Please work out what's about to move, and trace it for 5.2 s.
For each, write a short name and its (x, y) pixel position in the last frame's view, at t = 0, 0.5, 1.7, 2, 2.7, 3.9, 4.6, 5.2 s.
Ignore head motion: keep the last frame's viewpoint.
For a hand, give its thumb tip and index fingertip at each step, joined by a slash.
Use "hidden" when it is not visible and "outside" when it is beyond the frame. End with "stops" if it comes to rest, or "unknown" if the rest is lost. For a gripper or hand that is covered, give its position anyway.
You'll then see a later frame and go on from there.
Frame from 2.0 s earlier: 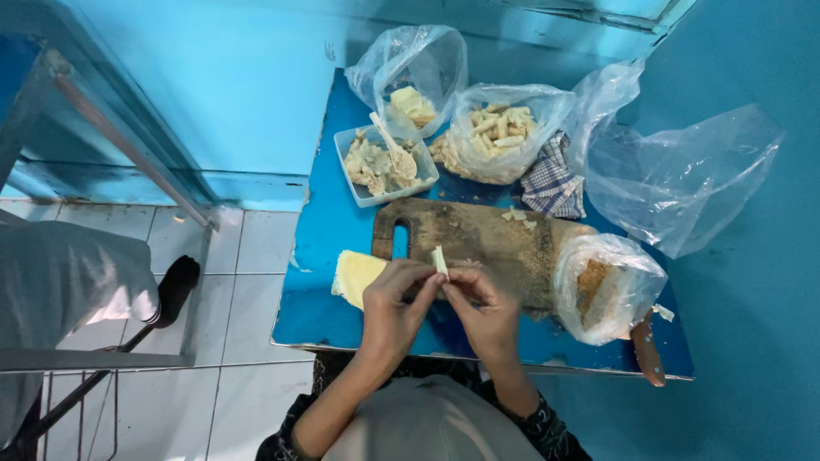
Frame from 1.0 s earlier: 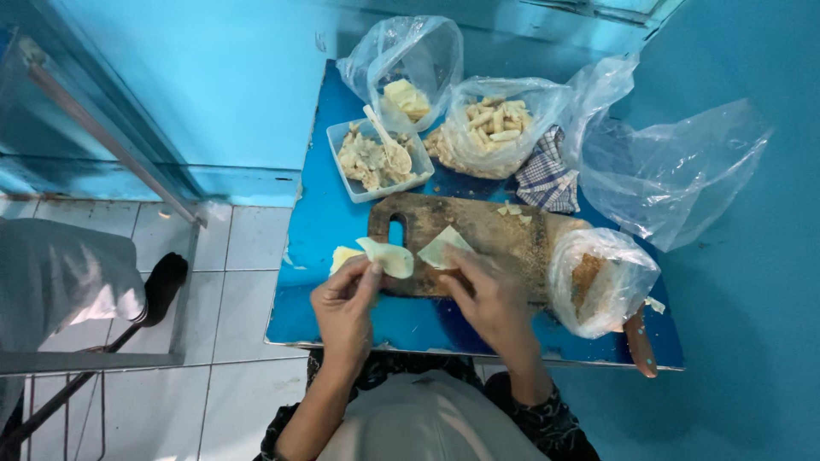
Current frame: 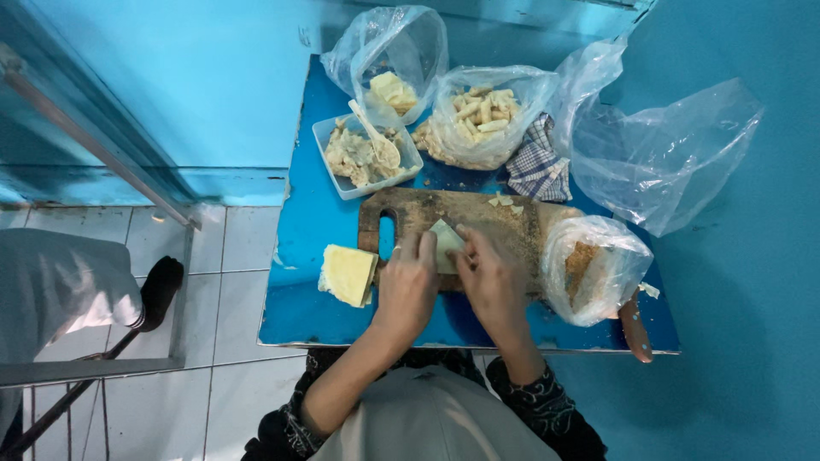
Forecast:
thin pale pastry wrapper: (446, 247) (430, 256) (417, 254) (416, 248) (426, 242) (435, 255) (439, 238) (439, 238)
left hand: (428, 263)/(430, 242) (414, 288)/(411, 277) (398, 288)/(396, 273) (395, 282)/(394, 261) (417, 278)/(416, 258) (414, 288)/(426, 274) (426, 257)/(425, 245) (416, 253)/(407, 250)
right hand: (451, 254)/(460, 230) (396, 197)/(367, 177) (384, 179)/(369, 182) (399, 191)/(383, 191) (450, 240)/(423, 200) (491, 254)/(465, 204) (556, 270)/(565, 248) (559, 254)/(586, 237)

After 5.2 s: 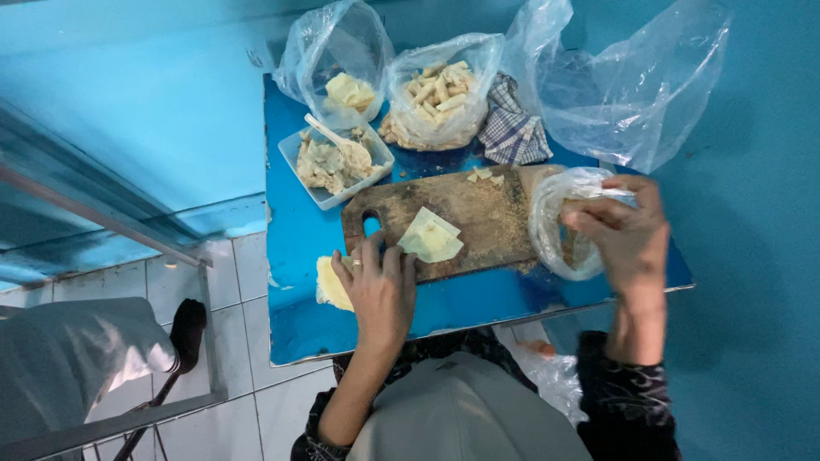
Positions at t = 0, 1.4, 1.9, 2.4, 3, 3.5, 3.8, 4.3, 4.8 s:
left hand: (410, 256)/(400, 254) (439, 246)/(436, 234) (433, 252)/(427, 243) (430, 250)/(427, 240) (425, 249)/(422, 244) (432, 241)/(424, 218) (427, 241)/(423, 228) (408, 243)/(409, 215) (403, 262)/(382, 248)
right hand: (567, 217)/(593, 191) (468, 243)/(465, 229) (451, 246)/(454, 231) (448, 243)/(453, 236) (455, 253)/(453, 238) (450, 238)/(450, 218) (445, 238)/(448, 229) (437, 228)/(437, 211) (429, 238)/(434, 217)

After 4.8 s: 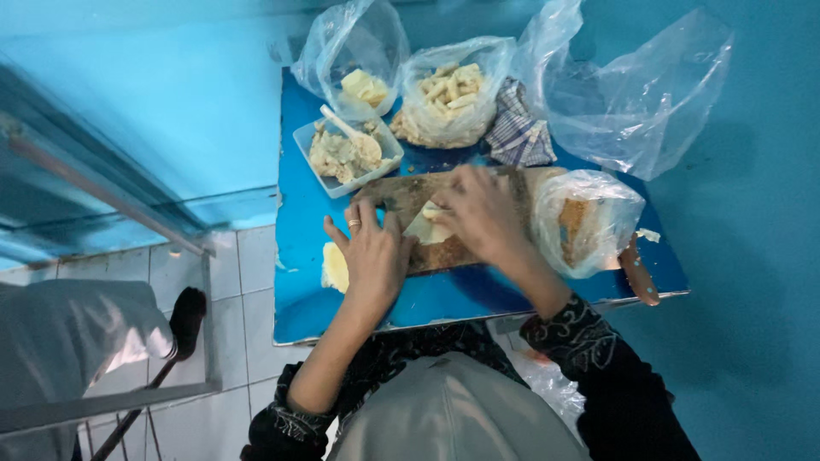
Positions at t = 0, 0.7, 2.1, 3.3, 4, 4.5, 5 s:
thin pale pastry wrapper: (436, 209) (471, 74) hidden hidden hidden hidden hidden
thin pale pastry wrapper: (425, 228) (425, 228) (425, 228) (417, 205) (403, 204) stops
left hand: (412, 243)/(393, 227) (416, 235)/(421, 211) (395, 233)/(391, 219) (404, 220)/(405, 200) (398, 226)/(395, 216) (406, 236)/(393, 222) (396, 233)/(392, 220)
right hand: (438, 220)/(444, 201) (457, 76)/(473, 52) (452, 214)/(456, 208) (437, 217)/(442, 206) (425, 219)/(416, 211) (416, 220)/(421, 215) (414, 228)/(416, 214)

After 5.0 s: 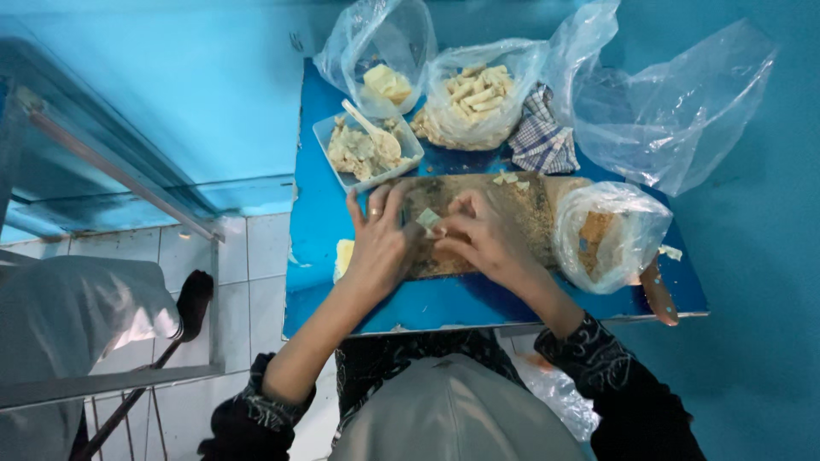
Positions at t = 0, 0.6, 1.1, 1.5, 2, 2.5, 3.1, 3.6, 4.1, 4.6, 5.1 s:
stack of yellow pastry wrappers: (345, 259) (345, 259) (345, 259) (345, 259) (358, 276) (361, 268) (509, 223) (501, 228) (435, 257) (433, 253) (428, 256)
thin pale pastry wrapper: (430, 223) (433, 233) (429, 232) (428, 222) (465, 141) hidden hidden hidden hidden hidden hidden
left hand: (418, 247)/(415, 234) (424, 242)/(421, 231) (411, 246)/(417, 219) (324, 245)/(305, 216) (361, 273)/(348, 251) (371, 265)/(355, 244) (409, 261)/(397, 236) (390, 260)/(378, 242) (420, 262)/(429, 257) (431, 259)/(427, 266) (430, 254)/(426, 256)
right hand: (439, 244)/(441, 230) (436, 242)/(440, 233) (441, 238)/(442, 227) (430, 199)/(441, 177) (464, 147)/(478, 142) (487, 91)/(506, 68) (516, 217)/(526, 182) (515, 223)/(528, 182) (459, 245)/(465, 200) (460, 249)/(460, 215) (458, 247)/(462, 216)

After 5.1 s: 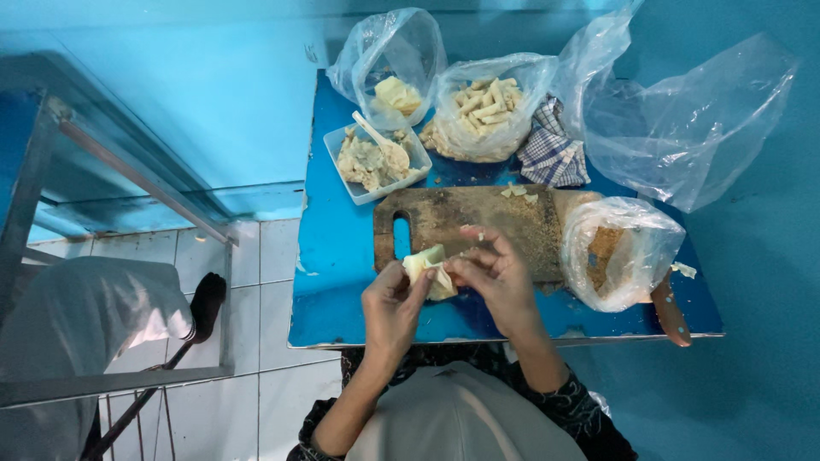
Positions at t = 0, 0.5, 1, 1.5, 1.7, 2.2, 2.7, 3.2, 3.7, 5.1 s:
stack of yellow pastry wrappers: (429, 274) (425, 274) (388, 275) (409, 281) (414, 288) (371, 282) (355, 284) stops
thin pale pastry wrapper: hidden (438, 261) (445, 230) stops
thin pale pastry wrapper: hidden hidden hidden hidden (437, 268) (467, 221) (443, 242) (450, 243) (446, 249) (442, 250)
left hand: (430, 273)/(426, 274) (428, 279)/(419, 279) (374, 274)/(377, 266) (406, 282)/(406, 283) (410, 283)/(409, 284) (363, 276)/(346, 254) (430, 275)/(420, 252) (426, 263)/(429, 249) (415, 272)/(420, 260) (422, 286)/(425, 266)
right hand: (459, 266)/(464, 235) (452, 270)/(457, 239) (452, 250)/(456, 229) (424, 299)/(428, 272) (446, 263)/(443, 259) (479, 238)/(477, 230) (447, 258)/(446, 236) (466, 266)/(464, 243) (469, 258)/(473, 235) (392, 183)/(382, 183)

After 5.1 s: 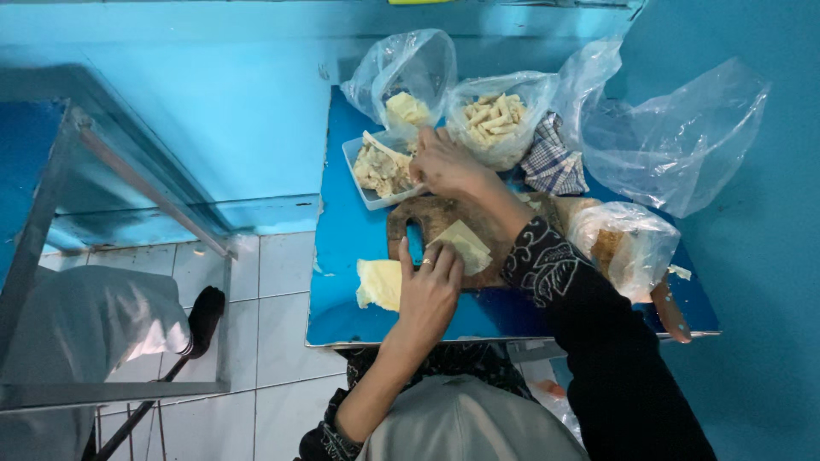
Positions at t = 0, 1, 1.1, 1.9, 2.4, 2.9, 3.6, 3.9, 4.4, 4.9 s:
left hand: (451, 276)/(454, 257) (455, 274)/(457, 250) (455, 276)/(457, 253) (461, 267)/(463, 254) (458, 266)/(449, 259) (455, 262)/(450, 262) (473, 252)/(474, 237) (470, 250)/(470, 241) (465, 264)/(461, 256) (469, 247)/(461, 234)
right hand: (422, 181)/(413, 180) (487, 262)/(469, 219) (508, 284)/(479, 248) (624, 261)/(633, 238) (618, 240)/(648, 224) (483, 256)/(485, 234) (494, 255)/(499, 231) (491, 253)/(496, 235) (492, 252)/(494, 244) (484, 253)/(492, 245)

